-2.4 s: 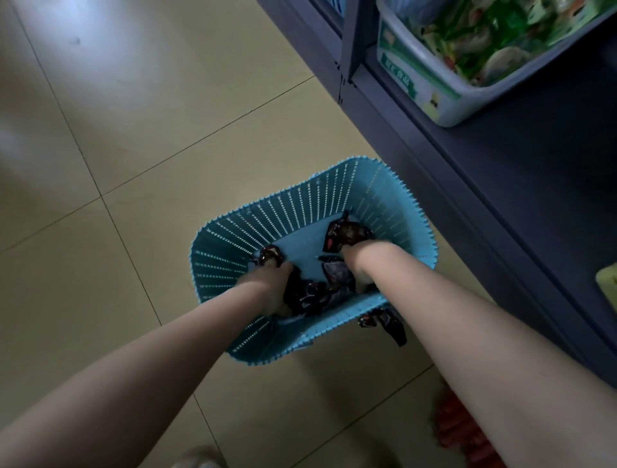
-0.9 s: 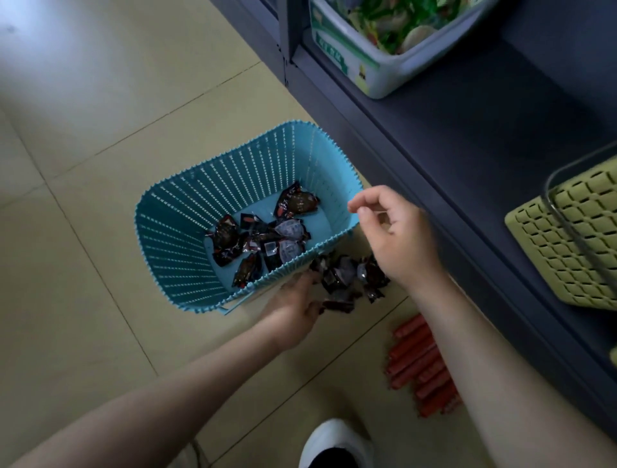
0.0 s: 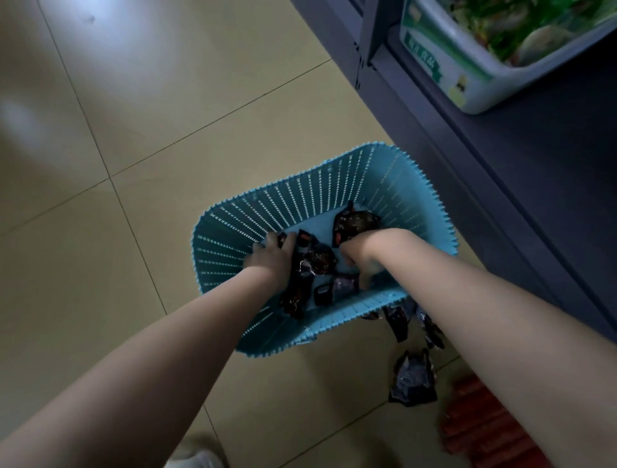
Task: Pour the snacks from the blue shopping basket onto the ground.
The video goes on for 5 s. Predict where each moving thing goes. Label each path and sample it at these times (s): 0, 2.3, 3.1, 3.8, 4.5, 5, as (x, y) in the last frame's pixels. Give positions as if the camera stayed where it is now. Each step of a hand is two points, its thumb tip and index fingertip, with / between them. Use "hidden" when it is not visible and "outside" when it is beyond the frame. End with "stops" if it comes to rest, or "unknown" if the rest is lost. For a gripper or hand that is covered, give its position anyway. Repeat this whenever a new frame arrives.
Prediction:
dark brown snack packet: (284, 243) (373, 341) (373, 341) hidden hidden hidden
dark brown snack packet: (355, 224) (345, 225) (344, 219) (448, 327) hidden hidden
dark snack packet with red mark: (297, 297) (308, 298) (322, 255) (383, 336) (377, 343) (377, 343)
dark snack packet: hidden (322, 246) (322, 246) (322, 246) (320, 232) (329, 224)
left hand: (278, 274)/(290, 231) (310, 279)/(301, 268) (341, 265)/(340, 243) (352, 362)/(376, 319) (311, 263)/(339, 234) (340, 236)/(333, 208)
right hand: (354, 273)/(350, 252) (341, 232)/(343, 214) (335, 240)/(340, 224) (433, 342)/(446, 318) (378, 241)/(371, 236) (351, 234)/(365, 191)

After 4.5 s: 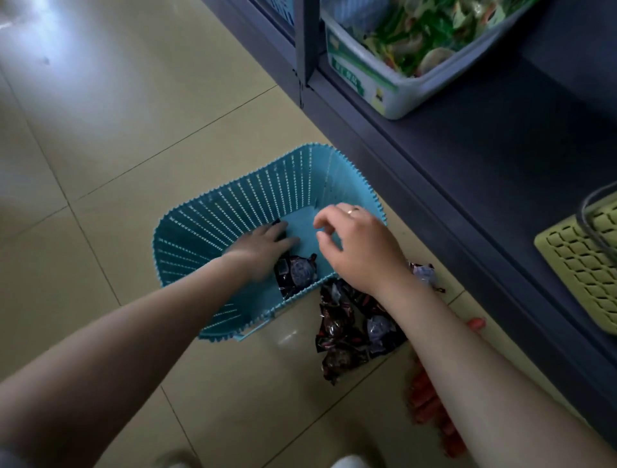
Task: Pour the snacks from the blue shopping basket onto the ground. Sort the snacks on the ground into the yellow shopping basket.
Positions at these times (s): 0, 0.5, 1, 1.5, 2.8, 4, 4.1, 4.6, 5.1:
blue shopping basket: (270, 241) (270, 241) (270, 241) (270, 241) (290, 226) (536, 110) (538, 91) (526, 86) (526, 86)
yellow shopping basket: (583, 261) (583, 261) (583, 261) (583, 261) (583, 261) (583, 261) (583, 261) outside outside
dark snack packet: (278, 232) (281, 218) (387, 243) (407, 290) hidden hidden hidden hidden hidden
dark snack packet with grey label: (297, 273) (297, 273) (303, 263) (306, 232) hidden hidden hidden hidden hidden
left hand: (273, 262)/(297, 233) (292, 229)/(285, 206) (308, 251)/(299, 226) (315, 243)/(308, 235) (223, 212)/(212, 138) (508, 185)/(472, 186) (505, 162)/(462, 151) (546, 190)/(565, 186) (582, 245)/(606, 224)
right hand: (320, 223)/(315, 222) (297, 222)/(307, 185) (384, 185)/(376, 200) (389, 288)/(409, 268) (392, 204)/(389, 181) outside outside outside outside

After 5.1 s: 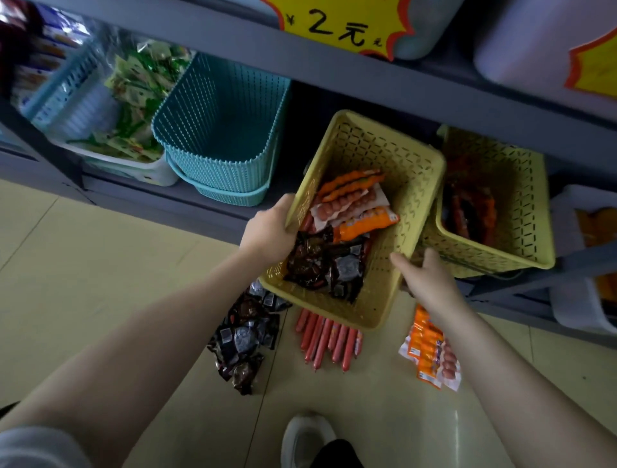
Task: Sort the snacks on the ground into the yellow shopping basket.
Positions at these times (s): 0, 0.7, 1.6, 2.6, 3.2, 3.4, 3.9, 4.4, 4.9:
yellow shopping basket: (352, 220) (204, 288) (97, 351) stops
orange mini sausage pack: (349, 183) (349, 183) (103, 321) (143, 252) (456, 356) stops
orange mini sausage packs: (345, 205) (345, 205) (345, 205) (85, 313) (298, 303) (364, 334) (416, 345) (376, 340) (376, 340)
orange mini sausage packs: (364, 223) (364, 223) (364, 223) (364, 223) (364, 223) (364, 223) (286, 257) (216, 289) (152, 317)
left hand: (293, 219)/(298, 202) (93, 288)/(97, 257) (88, 379)/(91, 352) (98, 311)/(96, 314) (298, 289)/(304, 283) (369, 315)/(369, 315) (354, 331)/(363, 329) (158, 294)/(168, 289) (158, 335)/(135, 302)
right hand: (392, 250)/(419, 248) (244, 265)/(254, 270) (105, 312)/(93, 309) (135, 262)/(121, 253) (293, 284)/(293, 287) (360, 319)/(360, 329) (413, 333)/(430, 332) (225, 282)/(212, 282) (157, 298)/(156, 300)

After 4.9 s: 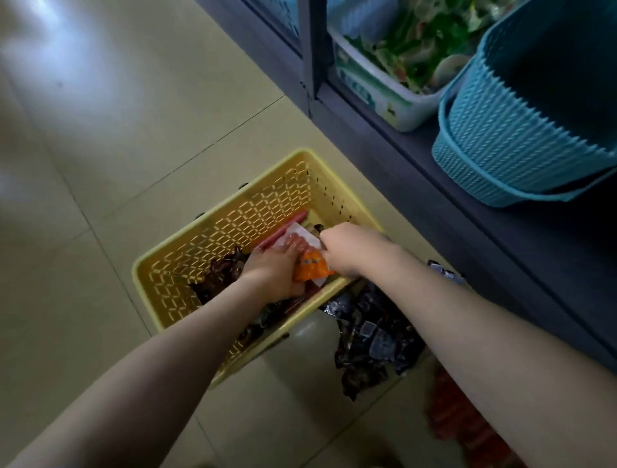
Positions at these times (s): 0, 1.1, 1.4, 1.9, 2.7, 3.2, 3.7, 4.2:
orange mini sausage packs: (308, 259) (344, 275) (450, 334) outside hidden hidden hidden hidden
dark snack packet: hidden hidden (323, 255) (323, 255) (323, 255) (315, 249) (308, 255) (438, 279)
dark snack packets: hidden hidden hidden hidden (263, 304) (253, 289) (268, 276) (351, 327)
left hand: (306, 281)/(301, 234) (348, 275)/(354, 262) (445, 341)/(433, 269) (530, 452)/(524, 419) (265, 268)/(256, 244) (267, 308)/(257, 255) (271, 288)/(263, 251) (388, 340)/(367, 302)
right hand: (331, 249)/(326, 248) (348, 270)/(345, 240) (451, 321)/(444, 296) outside (340, 262)/(322, 240) (309, 242)/(319, 241) (289, 255)/(296, 239) (420, 270)/(429, 260)

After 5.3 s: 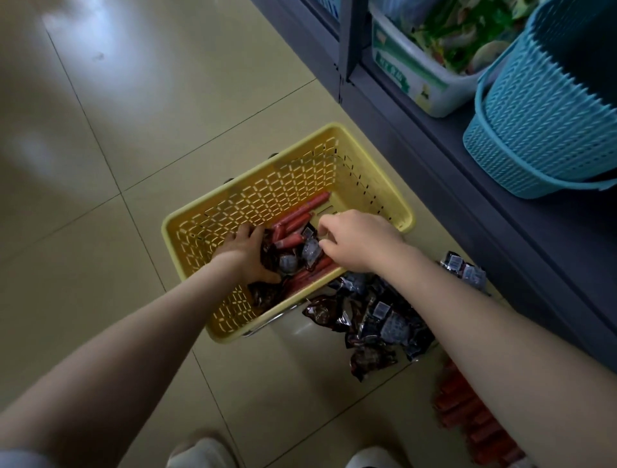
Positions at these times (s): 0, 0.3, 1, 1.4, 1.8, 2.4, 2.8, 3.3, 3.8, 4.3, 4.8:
dark snack packet with red mark: (284, 262) (284, 267) (374, 230) (419, 278) hidden hidden hidden hidden hidden hidden hidden
dark snack packet: (262, 256) (262, 259) (334, 273) (317, 450) (317, 450) (317, 450) (317, 450) (317, 450) (317, 450) (317, 450) outside
dark brown snack packets: hidden hidden hidden hidden (272, 308) (281, 288) (281, 277) (270, 236) (404, 254) (422, 307) hidden
dark snack packet with grey label: hidden hidden hidden (338, 239) (338, 239) (314, 250) (302, 257) (317, 235) (418, 291) hidden hidden
left hand: (278, 277)/(265, 224) (275, 283)/(265, 247) (356, 298)/(321, 167) (313, 251)/(321, 232) (285, 294)/(304, 253) (287, 288)/(293, 272) (274, 292)/(285, 276) (269, 228)/(273, 219) (405, 256)/(401, 238) (380, 392)/(391, 388) outside
right hand: (318, 233)/(320, 232) (315, 230)/(320, 227) (332, 245)/(341, 200) (400, 283)/(415, 250) (363, 221)/(361, 234) (330, 250)/(311, 229) (316, 273)/(293, 254) (317, 240)/(292, 228) (427, 305)/(407, 273) (452, 396)/(438, 371) (393, 462)/(385, 449)

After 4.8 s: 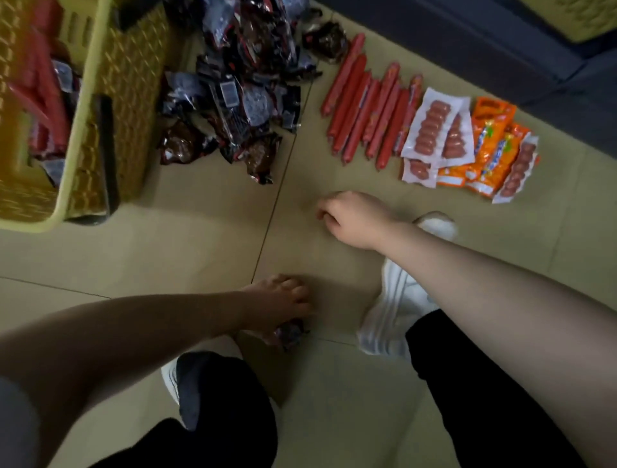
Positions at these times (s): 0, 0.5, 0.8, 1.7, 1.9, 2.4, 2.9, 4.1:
dark snack packet: (289, 331) (257, 137) (185, 62) hidden hidden hidden hidden hidden
dark snack packet with grey label: (66, 82) (66, 82) (66, 82) (82, 88) (94, 97) outside outside hidden
dark snack packet: (53, 170) (53, 170) (53, 170) (78, 169) (80, 170) outside outside hidden
red sausage sticks: (50, 92) (50, 92) (50, 92) (50, 92) (50, 92) (50, 92) (50, 92) (82, 124)
left hand: (278, 340)/(306, 303) (286, 171)/(267, 129) (130, 71)/(138, 45) (102, 195)/(91, 180) (97, 191)/(99, 170) (59, 129)/(49, 125) (187, 9)/outside (109, 146)/(49, 127)
right hand: (326, 212)/(318, 213) (275, 169)/(270, 157) (231, 78)/(232, 89) (74, 60)/(48, 41) (97, 68)/(35, 55) outside outside (52, 15)/(58, 26)

